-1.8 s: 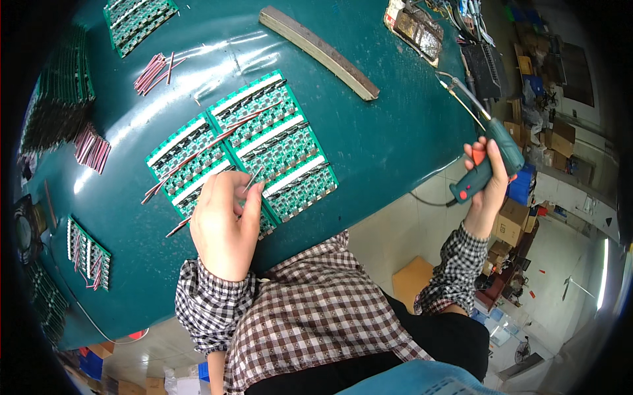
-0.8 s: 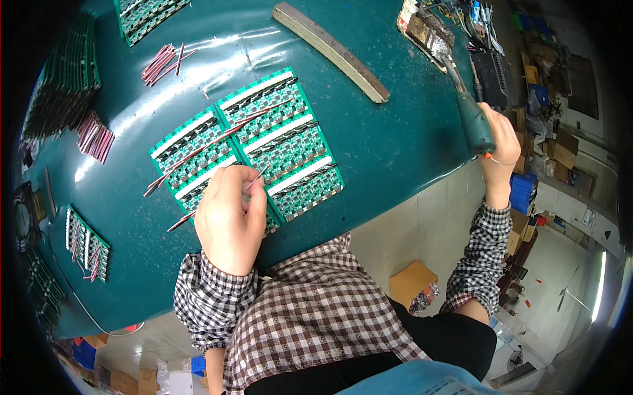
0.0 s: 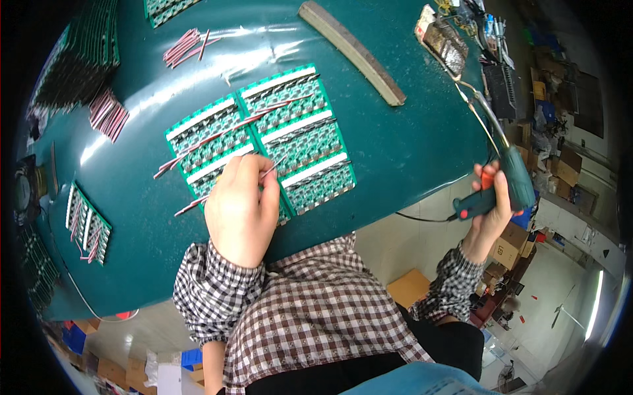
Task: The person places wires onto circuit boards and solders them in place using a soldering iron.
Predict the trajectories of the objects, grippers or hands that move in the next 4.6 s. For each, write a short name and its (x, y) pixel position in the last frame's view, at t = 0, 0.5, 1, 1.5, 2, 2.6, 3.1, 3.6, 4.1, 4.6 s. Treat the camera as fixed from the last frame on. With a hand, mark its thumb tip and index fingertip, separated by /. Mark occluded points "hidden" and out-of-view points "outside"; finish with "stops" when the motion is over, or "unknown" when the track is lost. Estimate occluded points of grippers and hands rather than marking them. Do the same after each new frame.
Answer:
green soldering gun: (508, 162) (449, 178) (417, 192) (405, 193) (401, 196) (400, 196) (398, 195) (407, 199) stops
left hand: (266, 177)/(263, 172) (274, 170)/(269, 165) (275, 165)/(272, 163) (281, 165)/(273, 166) (281, 164)/(275, 162) stops
right hand: (497, 169)/(493, 159) (459, 195)/(436, 191) (413, 225)/(407, 197) (397, 231)/(398, 199) (388, 236)/(393, 203) (387, 236)/(392, 201) (385, 236)/(392, 201) (391, 239)/(399, 205) (405, 223)/(400, 199) (400, 228)/(397, 200)

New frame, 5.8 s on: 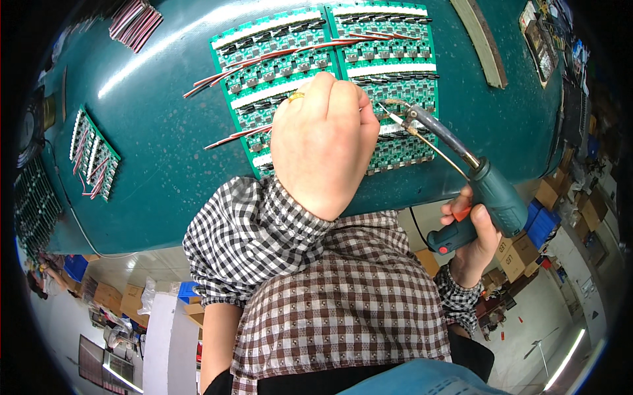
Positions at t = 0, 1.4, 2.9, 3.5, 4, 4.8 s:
green soldering gun: (482, 175) (474, 187) (477, 193) (518, 153) (527, 127) hidden
green circuit board panel: (390, 84) (390, 84) (390, 84) (390, 84) (368, 78) (426, 58)
short red and white wire: hidden hidden hidden (349, 113) (305, 105) hidden
right hand: (475, 207)/(464, 186) (458, 224)/(460, 192) (458, 230)/(463, 195) (520, 176)/(498, 158) (533, 154)/(516, 137) (536, 130)/(526, 113)

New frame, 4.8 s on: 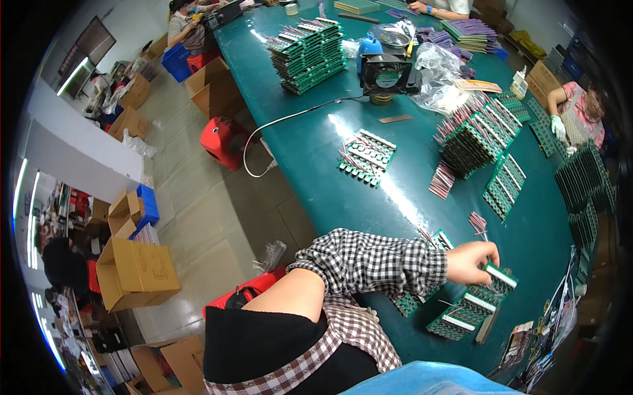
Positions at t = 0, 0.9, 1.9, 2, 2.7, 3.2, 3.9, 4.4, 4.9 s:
green soldering gun: hidden (484, 389) (480, 391) (480, 391) (475, 388) (475, 382) (474, 372) (467, 355) (476, 356)
green circuit board panel: (473, 304) (464, 321) (468, 317) (468, 317) (494, 302) (492, 304) (457, 312) (452, 308) (452, 308)
short red and white wire: hidden (427, 331) (430, 333) (431, 333) (456, 331) (455, 332) (440, 306) (438, 302) (443, 300)
left hand: (486, 283)/(494, 264) (470, 275)/(468, 264) (473, 280)/(474, 266) (474, 280)/(474, 266) (475, 268)/(475, 245) (473, 270)/(475, 248) (470, 277)/(482, 266) (462, 274)/(473, 272) (471, 237)/(469, 228)

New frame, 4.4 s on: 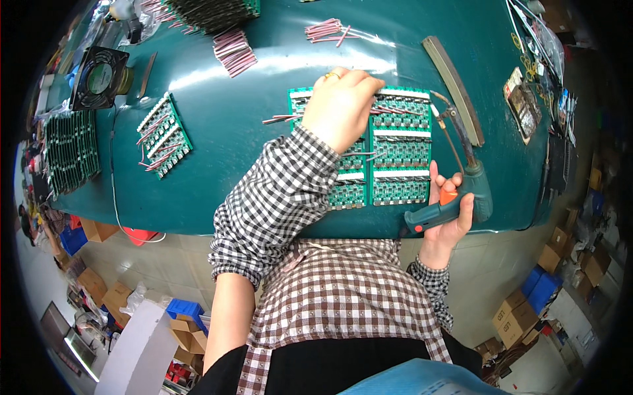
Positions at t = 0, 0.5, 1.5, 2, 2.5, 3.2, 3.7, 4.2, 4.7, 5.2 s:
green soldering gun: (473, 173) (485, 164) (488, 187) (490, 187) (461, 172) (488, 186) (485, 203) (476, 212) (467, 214) (463, 217)
short red and white wire: (343, 37) (343, 37) (344, 63) (379, 120) (416, 200) (382, 162) (388, 154) stops
left hand: (371, 99)/(381, 83) (338, 50)/(325, 44) (337, 60)/(330, 53) (393, 158)/(396, 152) (395, 209)/(408, 198) (376, 163)/(378, 157) (384, 153)/(382, 150) stops
right hand: (472, 196)/(457, 181) (488, 184)/(473, 171) (487, 206)/(475, 190) (484, 211)/(471, 189) (425, 199)/(439, 176) (485, 211)/(473, 190) (483, 226)/(473, 205) (469, 236)/(464, 217) (458, 239)/(456, 221) (452, 242)/(453, 223)

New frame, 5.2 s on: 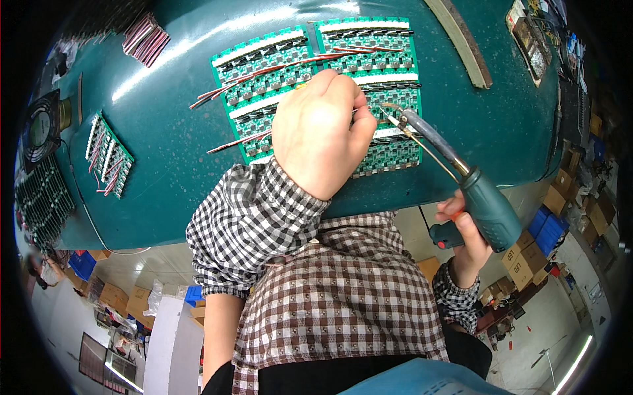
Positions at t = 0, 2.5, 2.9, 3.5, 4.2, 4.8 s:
right hand: (459, 216)/(458, 187) (442, 217)/(446, 209) (446, 220)/(451, 204) (441, 225)/(452, 198) (442, 222)/(451, 194) (445, 216)/(451, 187)

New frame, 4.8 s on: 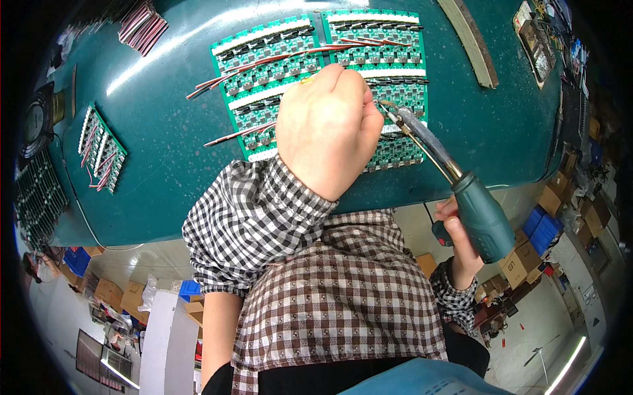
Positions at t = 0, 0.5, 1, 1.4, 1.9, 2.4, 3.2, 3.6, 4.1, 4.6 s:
green soldering gun: (465, 187) (468, 186) (532, 173) (541, 163) (573, 144) (552, 176) (479, 190) (476, 191) stops
short red and white wire: hidden hidden hidden hidden (337, 108) (357, 104) hidden hidden hidden hidden
left hand: (360, 103)/(359, 102) (364, 101)/(362, 99) (370, 106)/(362, 101) (367, 101)/(357, 97) (347, 104)/(340, 101) (358, 105)/(350, 101) (359, 104)/(358, 103) (362, 106)/(362, 102) stops
right hand: (449, 219)/(455, 189) (441, 220)/(458, 194) (525, 181)/(510, 168) (537, 160)/(523, 149) (562, 142)/(562, 137) (539, 189)/(536, 164) (461, 226)/(463, 200) (457, 226)/(460, 201) stops

